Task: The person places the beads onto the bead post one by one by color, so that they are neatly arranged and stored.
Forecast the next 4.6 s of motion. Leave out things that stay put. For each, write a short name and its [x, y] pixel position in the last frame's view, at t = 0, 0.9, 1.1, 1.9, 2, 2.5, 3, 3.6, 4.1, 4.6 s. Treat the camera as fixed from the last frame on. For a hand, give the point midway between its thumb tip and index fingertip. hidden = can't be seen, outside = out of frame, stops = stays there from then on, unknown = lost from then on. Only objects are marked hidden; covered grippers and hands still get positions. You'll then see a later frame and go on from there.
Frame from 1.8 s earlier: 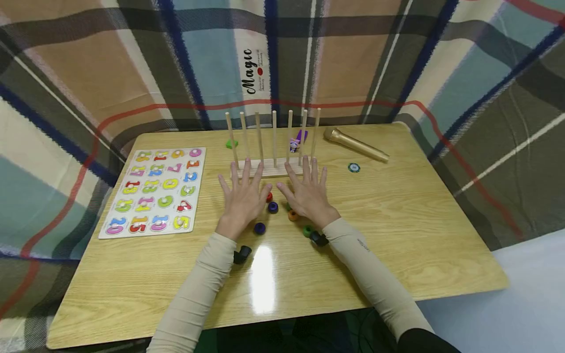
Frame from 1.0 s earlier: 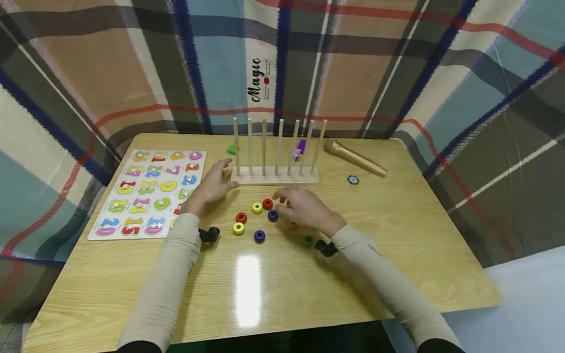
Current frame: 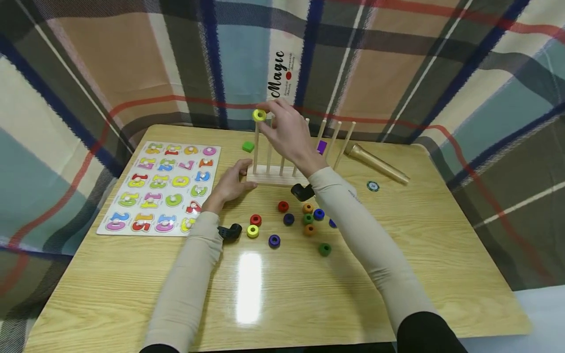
yellow bead: [259, 115] [255, 163] [255, 172] stops
yellow bead: [252, 231] [252, 231] [253, 231] [263, 118] [259, 114] [255, 145] [255, 167] stops
red bead: [256, 221] [256, 221] [256, 221] [256, 221] [256, 221] [256, 221] [254, 219] [263, 170] [274, 115] [271, 158]
right hand: [253, 115] [243, 179] [245, 229] [255, 121] [252, 115] [248, 115] [243, 212] [255, 173] [266, 113] [267, 118]

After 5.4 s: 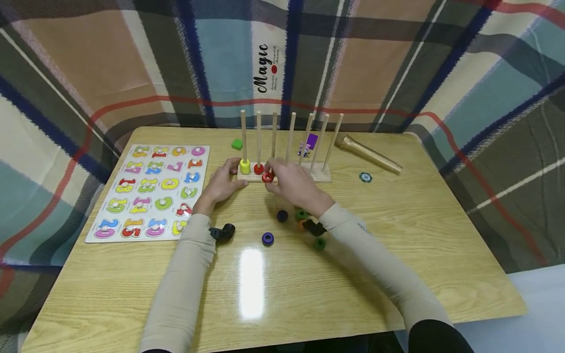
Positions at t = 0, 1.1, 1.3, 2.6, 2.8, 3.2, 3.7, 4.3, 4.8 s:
red bead: [267, 177] [258, 164] stops
dark purple bead: [282, 216] [282, 216] [282, 216] [277, 112] [276, 117] [271, 170] stops
dark purple bead: [267, 239] [267, 239] [267, 239] [267, 239] [267, 239] [267, 239] [267, 238] [277, 127] [275, 111]
right hand: [259, 177] [252, 129] [258, 173] [266, 111] [265, 112] [259, 160] [259, 241] [268, 132] [267, 111]

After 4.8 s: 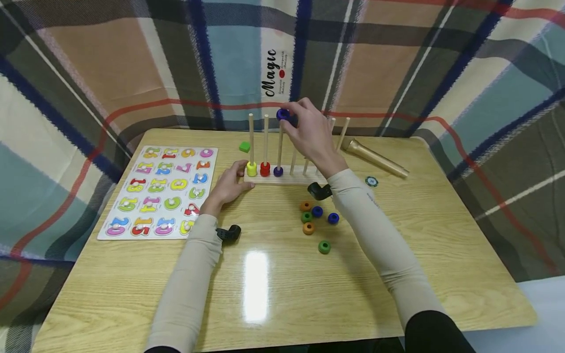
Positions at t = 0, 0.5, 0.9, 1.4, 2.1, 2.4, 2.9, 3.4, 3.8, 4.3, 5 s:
dark purple bead: [282, 115] [278, 167] stops
green bead: [306, 217] [306, 217] [306, 217] [303, 215] [308, 118] [301, 116] [291, 173] stops
green bead: [324, 247] [324, 247] [324, 247] [324, 247] [324, 247] [324, 247] [324, 247] [324, 247] [323, 241] [305, 135] [299, 122]
right hand: [275, 114] [280, 115] [294, 189] [297, 216] [299, 123] [293, 116] [292, 120] [308, 211] [313, 242] [297, 137] [289, 120]

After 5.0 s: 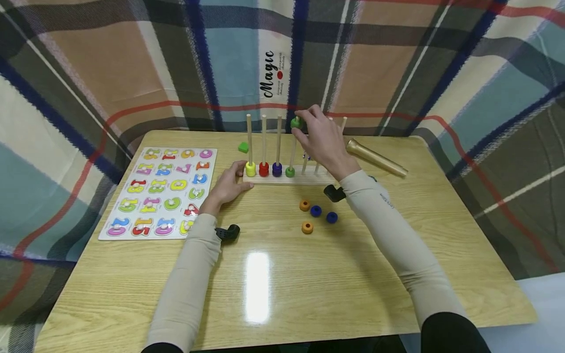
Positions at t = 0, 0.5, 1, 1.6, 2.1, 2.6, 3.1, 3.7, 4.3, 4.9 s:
green bead: [297, 123] [290, 167] stops
orange bead: [307, 227] [307, 227] [305, 214] [316, 118] [313, 121] [303, 173] stops
orange bead: [305, 206] [305, 206] [305, 206] [305, 206] [305, 206] [305, 206] [305, 203] [316, 145] [315, 118] [303, 167]
right hand: [287, 121] [288, 194] [299, 212] [307, 118] [305, 119] [306, 132] [296, 203] [307, 147] [306, 119] [311, 143]

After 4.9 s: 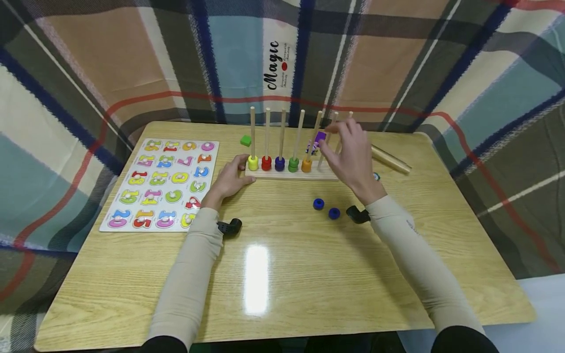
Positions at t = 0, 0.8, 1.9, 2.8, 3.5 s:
blue bead: [319, 204] [319, 201] [337, 114] [319, 168] [319, 168]
blue bead: [335, 213] [335, 213] [335, 213] [335, 212] [338, 136]
right hand: [316, 139] [310, 200] [327, 112] [328, 207] [329, 143]

